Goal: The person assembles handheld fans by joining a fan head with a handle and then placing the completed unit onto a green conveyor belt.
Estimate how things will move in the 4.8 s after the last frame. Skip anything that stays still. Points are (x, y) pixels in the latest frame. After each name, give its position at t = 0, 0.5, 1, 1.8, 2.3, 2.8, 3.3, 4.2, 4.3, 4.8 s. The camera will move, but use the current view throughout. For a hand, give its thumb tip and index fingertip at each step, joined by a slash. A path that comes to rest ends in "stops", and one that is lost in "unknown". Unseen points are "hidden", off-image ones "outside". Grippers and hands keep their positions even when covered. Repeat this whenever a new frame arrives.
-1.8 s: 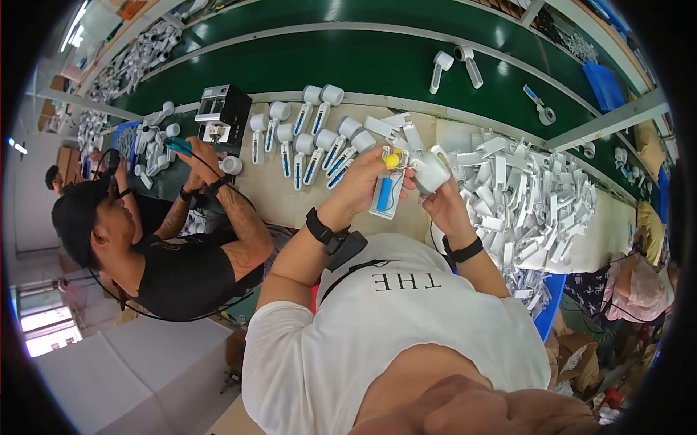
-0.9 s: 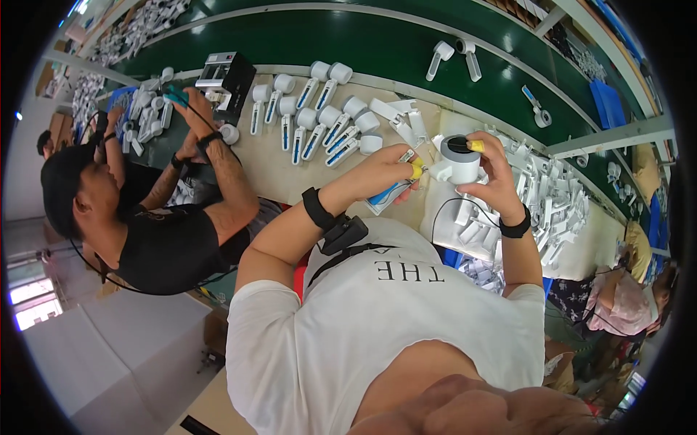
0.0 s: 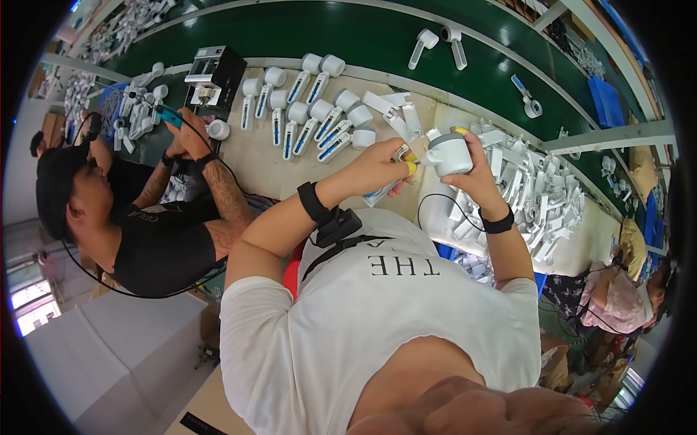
white round fan head: (450, 154) (451, 146) (445, 152) (405, 121) (352, 103) (330, 113) (330, 122) (325, 121) (323, 112) (332, 87)
white fan handle with blue battery: (383, 188) (383, 181) (401, 163) (384, 178) (371, 159) (373, 148) (378, 152) (372, 140) (377, 128) (386, 121)
white plastic handle cover: hidden hidden hidden hidden hidden (420, 135) (415, 149) (378, 141) (381, 137) (388, 126)
left hand: (407, 170)/(410, 164) (407, 161)/(409, 156) (409, 174)/(407, 161) (396, 156)/(404, 157) (360, 128)/(369, 123) (349, 132)/(357, 127) (347, 138)/(356, 130) (355, 132)/(358, 119) (355, 124)/(353, 109) (365, 103)/(370, 89)
right hand: (441, 183)/(453, 129) (446, 166)/(456, 126) (446, 174)/(450, 123) (458, 115)/(447, 117) (406, 124)/(416, 114) (424, 124)/(432, 109) (425, 147)/(413, 139) (381, 154)/(383, 122) (386, 147)/(390, 123) (397, 141)/(406, 142)

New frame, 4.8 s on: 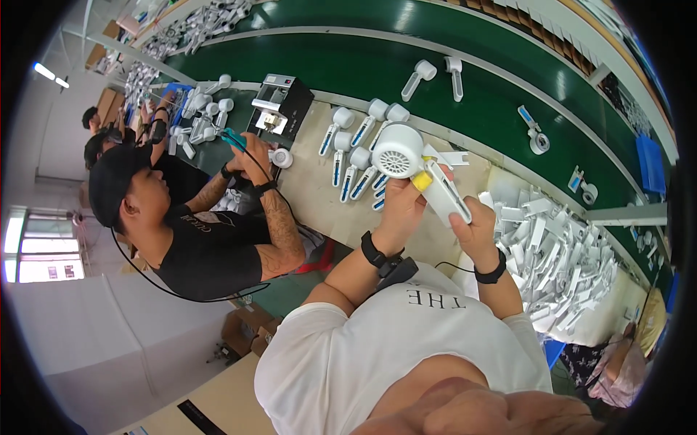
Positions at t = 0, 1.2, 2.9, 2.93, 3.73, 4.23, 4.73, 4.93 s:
white round fan head: (397, 151) (299, 149) hidden hidden hidden hidden hidden hidden
white fan handle with blue battery: (442, 194) (290, 170) hidden hidden hidden hidden hidden hidden
white round fan head: (539, 142) (528, 128) (488, 268) (493, 271) (493, 297) (478, 272) (415, 189) (395, 190)
white fan handle with blue battery: (527, 116) (527, 116) (444, 248) (443, 249) (466, 240) (437, 259) (414, 235) (419, 224)
left hand: (426, 175)/(432, 160) (295, 164)/(288, 156) (464, 228)/(470, 237) (465, 232)/(471, 241) (463, 270)/(467, 253) (447, 275)/(443, 273) (406, 212)/(419, 206) (401, 209)/(410, 202)
right hand: (449, 214)/(458, 214) (525, 150)/(542, 143) (480, 269)/(505, 234) (479, 271)/(510, 237) (498, 283)/(512, 249) (467, 273)/(469, 246) (443, 194)/(449, 177) (454, 194)/(461, 178)

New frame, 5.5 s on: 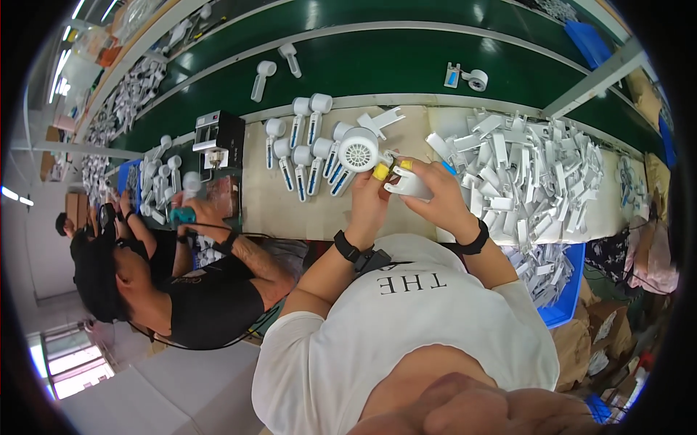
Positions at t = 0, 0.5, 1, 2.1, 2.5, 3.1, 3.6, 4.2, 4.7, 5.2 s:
white round fan head: (358, 151) (367, 156) (371, 162) (354, 120) (272, 132) (277, 156) (281, 181) stops
white fan handle with blue battery: (401, 179) (405, 179) (409, 180) (375, 158) (267, 162) (278, 176) (300, 201) stops
white plastic handle cover: (409, 184) (416, 183) (412, 182) (376, 160) hidden hidden hidden hidden hidden hidden
white round fan head: (477, 79) (477, 79) (477, 79) (477, 79) (447, 57) (520, 60) (519, 179) (484, 208) (490, 195) (486, 196)
white fan handle with blue battery: (452, 76) (452, 76) (452, 76) (452, 76) (452, 76) (453, 84) (449, 164) (440, 207) (427, 211) (414, 211)
left hand: (381, 167)/(387, 153) (389, 170)/(394, 156) (388, 177)/(397, 163) (368, 144)/(365, 138) (270, 150)/(265, 147) (353, 117)/(381, 124) (423, 159)/(442, 164) (444, 182)/(455, 193) (444, 192)/(454, 193) (449, 197)/(451, 194)
right hand: (408, 198)/(408, 163) (413, 197)/(422, 164) (413, 194)/(415, 158) (399, 175)/(404, 181) (448, 92)/(460, 72) (431, 130)/(435, 95) (476, 208)/(482, 174) (504, 200)/(469, 188) (478, 213)/(504, 168) (485, 203)/(498, 183)

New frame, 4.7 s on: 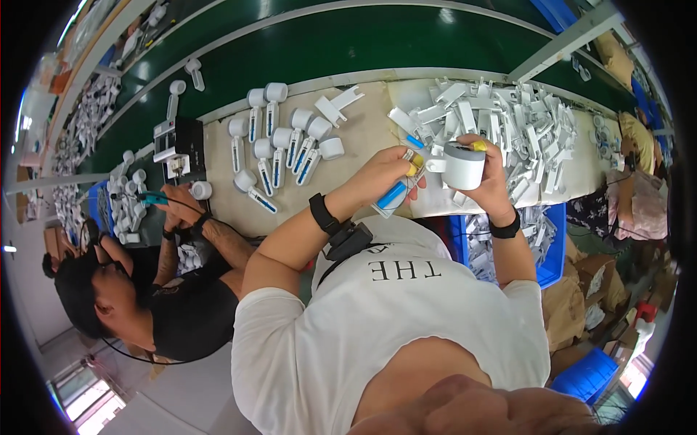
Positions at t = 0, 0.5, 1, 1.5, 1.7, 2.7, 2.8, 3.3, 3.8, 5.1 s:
white round fan head: (463, 166) (464, 166) (441, 148) (426, 142) (420, 141) (348, 130) (347, 129) (341, 121) (336, 127) (310, 123)
white fan handle with blue battery: (394, 192) (395, 190) (408, 169) (398, 171) (391, 187) (391, 170) (390, 167) (387, 140) (385, 137) (376, 139)
white plastic handle cover: hidden hidden hidden hidden hidden (436, 157) (428, 160) (394, 142) (389, 137) (374, 146)
left hand: (412, 167)/(423, 167) (418, 172)/(420, 168) (414, 182)/(409, 164) (404, 181)/(403, 172) (403, 174)/(404, 172) (365, 152)/(376, 145) (365, 151)/(377, 143) (358, 134)/(368, 127) (358, 138)/(364, 123) (346, 132)/(346, 115)
right hand: (451, 184)/(474, 135) (458, 173)/(469, 151) (447, 171)/(439, 120) (427, 152)/(416, 123) (421, 151)/(412, 124) (447, 180)/(450, 162) (442, 179)/(443, 163) (393, 152)/(402, 126) (387, 152)/(391, 119) (390, 153)/(382, 147)

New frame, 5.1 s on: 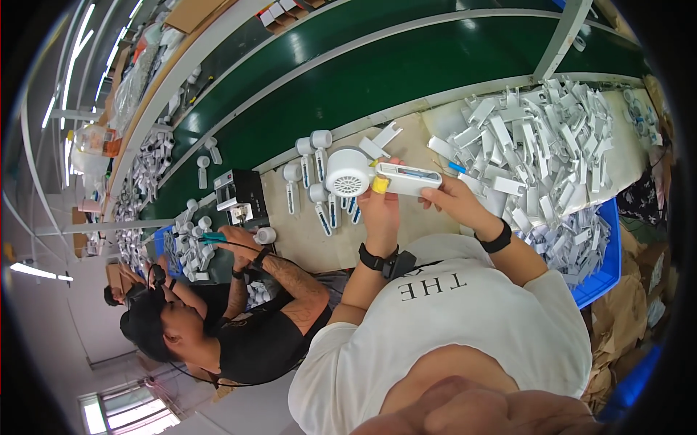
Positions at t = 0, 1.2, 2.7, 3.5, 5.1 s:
white round fan head: (348, 173) (371, 158) (302, 182) (302, 206) (302, 206)
white fan handle with blue battery: (409, 177) (385, 206) (313, 215) hidden hidden
white plastic handle cover: (409, 184) (393, 205) (323, 212) hidden hidden
white fan handle with blue battery: hidden hidden hidden (536, 19) (497, 23)
left hand: (381, 175)/(380, 159) (371, 178)/(390, 170) (319, 192)/(319, 187) (312, 218)/(297, 217) (381, 195)/(375, 188)
right hand: (425, 188)/(418, 183) (396, 238)/(412, 219) (443, 219)/(440, 209) (490, 163)/(486, 153) (489, 26)/(491, 28)

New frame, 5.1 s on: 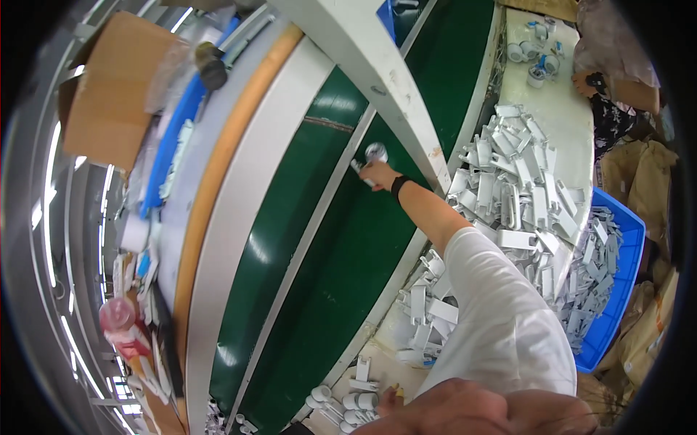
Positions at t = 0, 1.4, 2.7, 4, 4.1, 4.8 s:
white round fan head: (376, 153) (431, 430) outside (362, 430) (359, 430) outside
white fan handle with blue battery: (363, 172) outside outside outside outside outside
white plastic handle cover: hidden hidden hidden (430, 364) (415, 384) (392, 434)
left hand: (396, 392)/(389, 388) outside/(391, 433) outside/(410, 431) (381, 434)/(382, 423) (377, 434)/(379, 422) outside/(370, 432)
right hand: (361, 175)/(364, 171) outside/(416, 410) outside (443, 366)/(428, 362) (427, 389)/(415, 384) (413, 431)/(396, 434)

